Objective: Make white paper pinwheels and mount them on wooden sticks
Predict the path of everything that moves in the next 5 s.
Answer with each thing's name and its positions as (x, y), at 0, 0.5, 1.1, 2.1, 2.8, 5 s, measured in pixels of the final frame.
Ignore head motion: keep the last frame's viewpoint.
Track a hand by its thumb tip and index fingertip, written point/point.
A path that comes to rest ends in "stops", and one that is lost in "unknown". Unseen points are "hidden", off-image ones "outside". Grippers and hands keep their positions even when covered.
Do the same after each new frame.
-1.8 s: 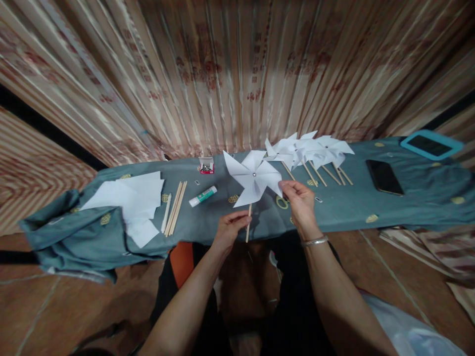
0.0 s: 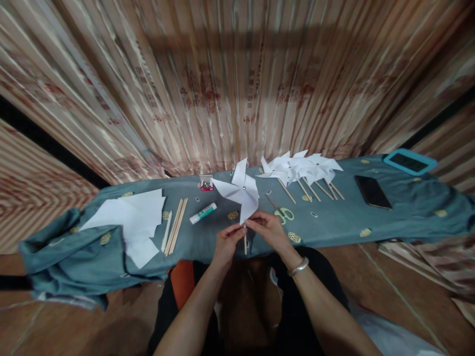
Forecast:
white paper pinwheel on a wooden stick: (243, 189) (248, 188) (277, 164) (274, 170) stops
left hand: (250, 229)/(246, 225) (250, 231)/(247, 226) (251, 231)/(248, 227) (251, 234)/(251, 232) (238, 248)/(241, 260) unknown
right hand: (244, 222)/(246, 221) (247, 219)/(248, 225) (286, 182)/(286, 182) (273, 187)/(274, 188) (225, 216)/(224, 221) (150, 232)/(154, 234)

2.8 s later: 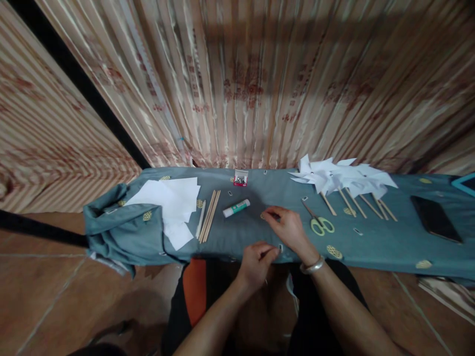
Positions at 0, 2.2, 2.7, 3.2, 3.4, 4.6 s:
square white paper sheet: (179, 198) (179, 198) (179, 199) (209, 174) (243, 186) (286, 220)
right hand: (264, 214)/(261, 218) (190, 216)/(193, 218) (196, 212)/(195, 213) (236, 179)/(237, 178) (268, 190)/(273, 189) (320, 228)/(312, 220)

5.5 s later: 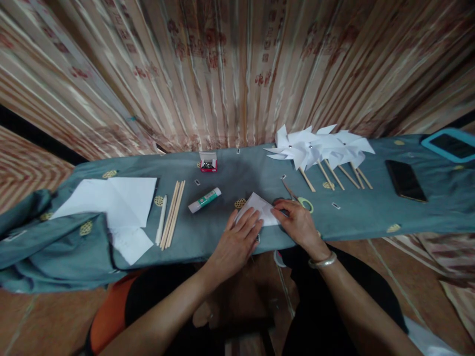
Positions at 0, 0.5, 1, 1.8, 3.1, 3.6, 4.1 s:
left hand: (257, 241)/(262, 222) (263, 249)/(261, 222) (265, 256)/(259, 225) (264, 255)/(260, 223) (257, 252)/(256, 223) (227, 257)/(229, 231) (227, 255)/(227, 233)
right hand: (273, 209)/(272, 211) (273, 206)/(272, 211) (271, 207)/(274, 213) (263, 218)/(268, 200) (287, 219)/(294, 201) (293, 220)/(295, 203) (279, 217)/(279, 206)

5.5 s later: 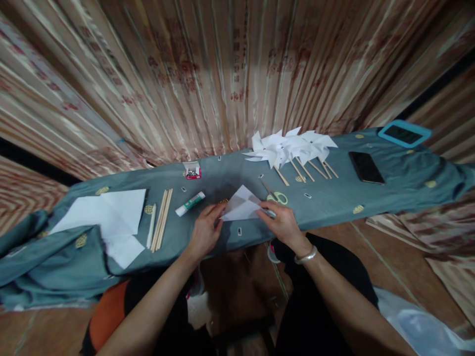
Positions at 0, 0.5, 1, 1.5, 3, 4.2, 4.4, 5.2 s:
square white paper sheet: (243, 206) (247, 221) (245, 207) (246, 205) (226, 214) stops
left hand: (221, 219)/(228, 205) (230, 219)/(237, 216) (225, 211)/(229, 213) (225, 215)/(231, 214) (217, 234)/(223, 217) (234, 248)/(232, 222) stops
right hand: (257, 210)/(254, 208) (250, 221)/(243, 223) (272, 220)/(253, 209) (266, 221)/(254, 213) (235, 205)/(232, 207) (233, 203)/(232, 207) (233, 202)/(232, 207) (232, 216)/(233, 198)

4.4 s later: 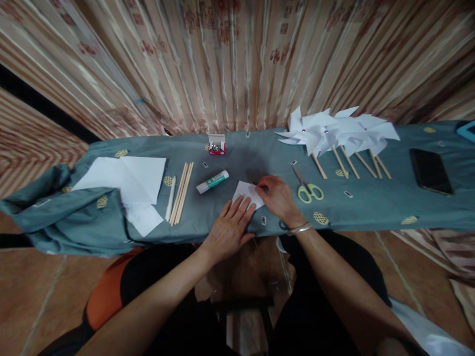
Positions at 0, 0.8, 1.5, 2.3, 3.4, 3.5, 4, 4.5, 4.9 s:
square white paper sheet: (247, 195) (248, 194) (250, 198) (246, 200) (247, 199) (248, 199) (250, 194) (267, 205) (259, 182)
left hand: (253, 234)/(255, 207) (252, 235)/(255, 208) (238, 239)/(243, 214) (222, 250)/(228, 227) (227, 252)/(226, 226) (227, 248)/(219, 219) (235, 206)/(238, 213) (257, 212)/(251, 209) (248, 190)/(241, 188)
right hand: (259, 186)/(256, 191) (257, 201)/(260, 182) (282, 191)/(286, 175) (275, 194)/(270, 186) (279, 196)/(276, 195) (281, 197)/(278, 195) (290, 195)/(287, 194) (310, 189)/(304, 179) (303, 192)/(307, 184)

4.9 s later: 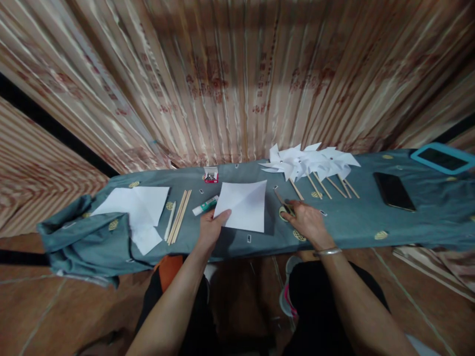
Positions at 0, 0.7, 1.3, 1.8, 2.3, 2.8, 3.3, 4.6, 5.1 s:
square white paper sheet: (243, 205) (229, 189) (219, 188) (225, 189) (226, 190) (226, 190) (231, 193) (237, 198) (237, 198)
scissors with light green handles: (285, 206) (275, 207) (263, 229) (260, 228) stops
left hand: (233, 211)/(229, 210) (216, 198)/(215, 198) (209, 198)/(206, 198) (214, 199)/(212, 199) (215, 200)/(213, 200) (215, 200)/(213, 200) (220, 203)/(218, 203) (226, 207)/(224, 208) (227, 207)/(224, 210)
right hand: (284, 212)/(288, 206) (276, 214)/(273, 207) (263, 241)/(255, 232) (259, 240)/(252, 231) (258, 242)/(252, 231) (258, 240)/(252, 232) (257, 240)/(252, 231) (255, 238)/(257, 236) (253, 237)/(258, 236)

